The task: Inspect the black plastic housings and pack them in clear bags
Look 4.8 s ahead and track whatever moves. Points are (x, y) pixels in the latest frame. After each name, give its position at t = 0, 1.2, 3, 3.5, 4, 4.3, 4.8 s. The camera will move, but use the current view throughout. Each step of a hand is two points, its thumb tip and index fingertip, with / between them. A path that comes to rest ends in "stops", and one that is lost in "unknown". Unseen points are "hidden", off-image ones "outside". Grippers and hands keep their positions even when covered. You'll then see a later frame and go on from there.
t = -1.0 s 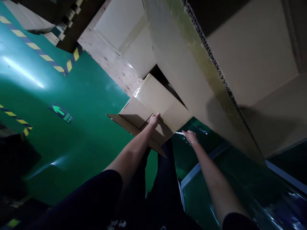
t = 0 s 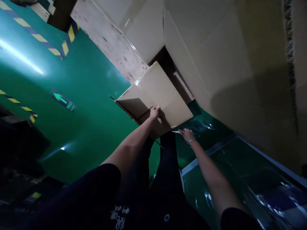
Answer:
brown cardboard box: (153, 103) (150, 104) (164, 112) stops
taped brown cardboard box: (137, 22) (137, 22) (137, 22) (137, 22) (137, 22) outside (111, 17)
white utility knife: (177, 132) (200, 126) hidden (149, 104) (152, 78) (153, 67) (139, 73)
left hand: (160, 107)/(159, 108) (158, 110)/(157, 111) (105, 134)/(110, 133) (42, 95)/(42, 94) outside outside (79, 39)/(84, 29)
right hand: (181, 133)/(178, 131) (204, 128)/(201, 125) unknown

